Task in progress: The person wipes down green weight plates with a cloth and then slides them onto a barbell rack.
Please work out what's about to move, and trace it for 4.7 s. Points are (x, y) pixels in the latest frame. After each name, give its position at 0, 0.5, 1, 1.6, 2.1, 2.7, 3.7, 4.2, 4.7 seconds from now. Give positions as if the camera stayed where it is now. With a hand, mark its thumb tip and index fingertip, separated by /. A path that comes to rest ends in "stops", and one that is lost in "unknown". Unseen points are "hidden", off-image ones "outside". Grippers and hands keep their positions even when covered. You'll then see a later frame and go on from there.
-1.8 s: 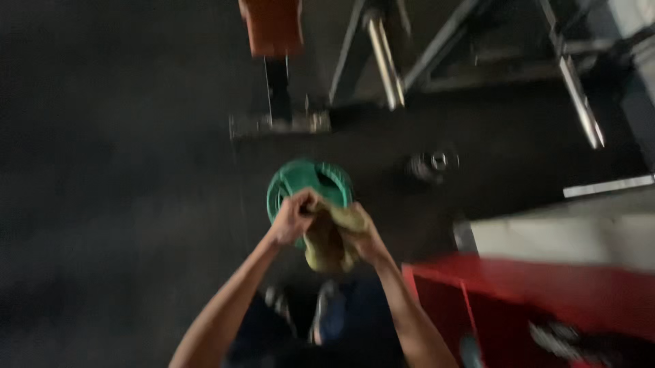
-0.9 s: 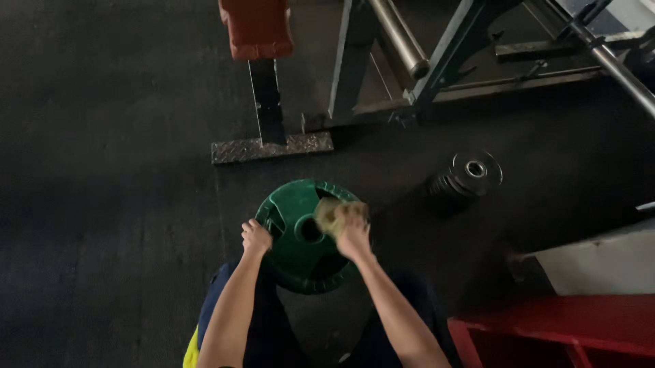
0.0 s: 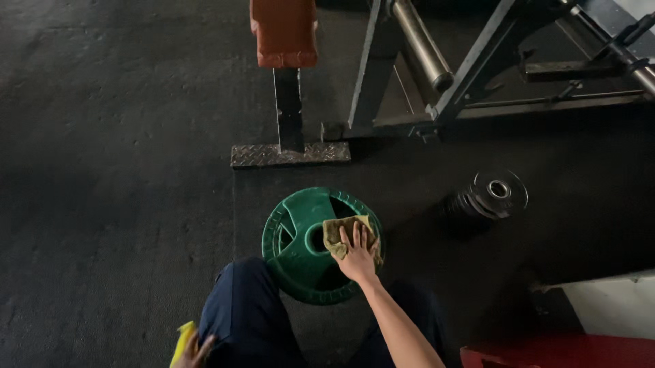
yellow-green cleaning cloth: (351, 237) (350, 237) (350, 237) (316, 239) (351, 244) (316, 223) (298, 199) (304, 219) (300, 236)
left hand: (218, 358)/(222, 324) (210, 348)/(210, 335) (213, 355)/(198, 349) (285, 230)/(268, 225) (281, 236)/(270, 227) (283, 235)/(268, 235) (264, 237)/(269, 230) (257, 230)/(269, 227) (260, 229)/(271, 225)
right hand: (331, 256)/(342, 231) (332, 256)/(342, 232) (331, 256)/(341, 231) (304, 264)/(302, 235) (342, 270)/(339, 241) (304, 234)/(304, 213) (294, 212)/(293, 192) (300, 229)/(299, 227) (292, 253)/(293, 247)

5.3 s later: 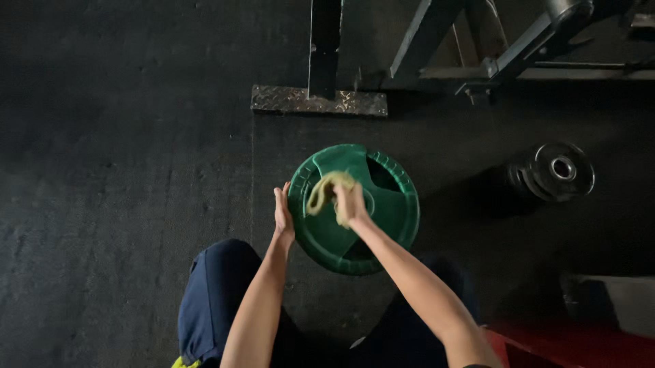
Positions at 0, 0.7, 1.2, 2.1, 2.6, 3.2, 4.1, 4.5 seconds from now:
yellow-green cleaning cloth: (332, 192) (351, 212) (355, 220) (385, 256) (403, 218) (382, 189) (410, 213) (386, 190)
left hand: (276, 188)/(294, 181) (301, 187)/(292, 180) (309, 203)/(293, 182) (309, 207)/(295, 179) (309, 205)/(295, 181) (311, 203)/(296, 180) (308, 204)/(295, 182) (308, 198)/(296, 181)
right hand: (332, 189)/(331, 203) (345, 217)/(342, 213) (344, 239)/(342, 216) (361, 259)/(375, 278) (404, 215)/(410, 197) (357, 196)/(354, 171) (412, 214)/(413, 220) (349, 198)/(368, 168)

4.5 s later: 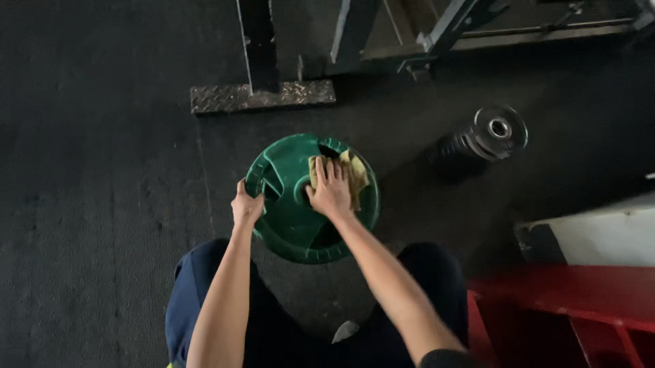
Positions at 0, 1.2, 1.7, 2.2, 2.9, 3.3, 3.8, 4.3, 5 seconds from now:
yellow-green cleaning cloth: (339, 176) (306, 181) (325, 226) (298, 192) (392, 212) (329, 182) (328, 227) (282, 171) (287, 165)
left hand: (264, 198)/(248, 183) (270, 205)/(249, 180) (266, 205)/(248, 183) (266, 202)/(248, 182) (269, 201)/(244, 182) (270, 201)/(247, 182) (264, 202)/(246, 183) (241, 181)/(247, 178) (218, 178)/(255, 188)
right hand: (304, 190)/(317, 157) (302, 211)/(286, 197) (315, 243)/(302, 237) (291, 224)/(271, 205) (379, 204)/(369, 199) (318, 209)/(313, 178) (324, 247)/(311, 233) (264, 194)/(264, 176) (260, 195)/(256, 167)

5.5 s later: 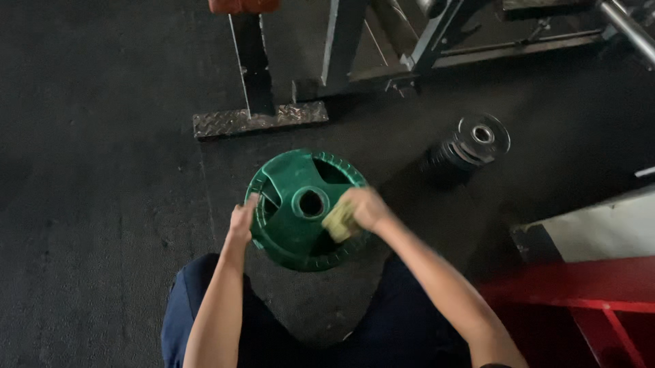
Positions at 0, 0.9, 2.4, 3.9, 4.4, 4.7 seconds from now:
yellow-green cleaning cloth: (344, 218) (371, 206) (374, 197) (295, 320) (286, 320) (237, 259)
green weight plate: (310, 206) (309, 210) (311, 202) (227, 288) (198, 321) (181, 316)
left hand: (262, 199)/(255, 204) (269, 216)/(253, 224) (261, 213)/(245, 214) (171, 280)/(168, 272) (151, 308)/(133, 307) (162, 297)/(159, 273)
right hand: (345, 212)/(333, 211) (342, 197)/(368, 195) (356, 188)/(366, 188) (280, 315)/(290, 306) (267, 360)/(256, 338) (221, 272)/(228, 225)

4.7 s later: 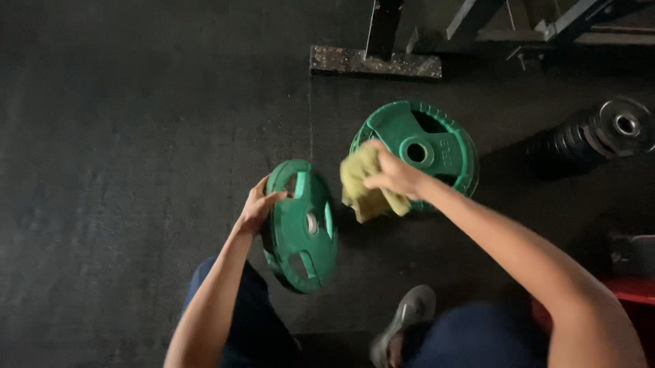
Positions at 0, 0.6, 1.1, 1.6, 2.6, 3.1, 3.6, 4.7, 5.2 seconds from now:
yellow-green cleaning cloth: (368, 186) (270, 197) (271, 182) (339, 165) (310, 165) (314, 156) (329, 177) (305, 185) (296, 170)
green weight plate: (302, 225) (295, 226) (294, 223) (292, 218) (282, 218) (318, 228) (304, 225) stops
left hand: (294, 202)/(287, 182) (244, 173)/(275, 176) (245, 169)/(271, 170) (287, 182)/(273, 178) (266, 177)/(249, 186) (314, 180)/(301, 177) (285, 184)/(285, 176) (277, 171)/(289, 176) (275, 170)/(285, 174)
right hand: (354, 194)/(363, 153) (254, 235)/(246, 211) (261, 192)/(263, 192) (347, 166)/(348, 167) (304, 174)/(311, 165) (317, 167)/(320, 161) (323, 200)/(321, 179) (298, 206)/(302, 191) (288, 190)/(296, 176)

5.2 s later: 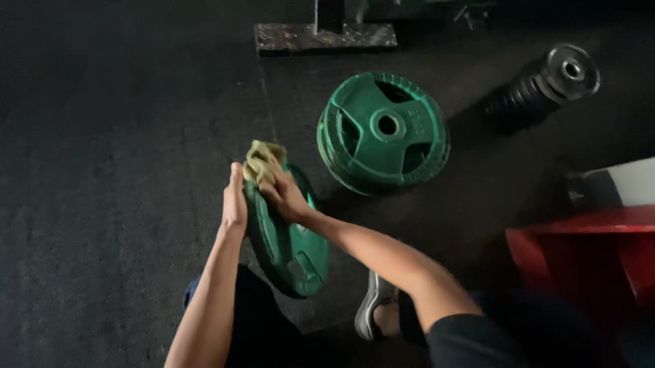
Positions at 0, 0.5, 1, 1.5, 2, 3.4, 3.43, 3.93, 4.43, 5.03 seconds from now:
yellow-green cleaning cloth: (264, 165) (341, 270) (300, 223) (323, 247) (279, 179) (317, 222) (322, 232) (269, 222) (270, 191) (338, 272)
green weight plate: (287, 229) (290, 226) (286, 226) (289, 230) (292, 236) (291, 235) (290, 231) (293, 238) (300, 242) (298, 236)
left hand: (240, 170)/(253, 172) (260, 189)/(251, 175) (267, 187)/(257, 171) (264, 187)/(255, 173) (257, 175)/(260, 172) (255, 174)/(268, 180) (256, 174)/(267, 178) (227, 186)/(265, 176) (223, 185)/(270, 175) (244, 182)/(263, 171)
right hand: (259, 189)/(264, 171) (321, 262)/(323, 260) (309, 231)/(304, 225) (318, 243)/(319, 238) (277, 200)/(275, 186) (315, 216)/(313, 216) (320, 232)/(323, 230) (276, 252)/(266, 239) (267, 209)/(253, 193) (347, 257)/(343, 265)

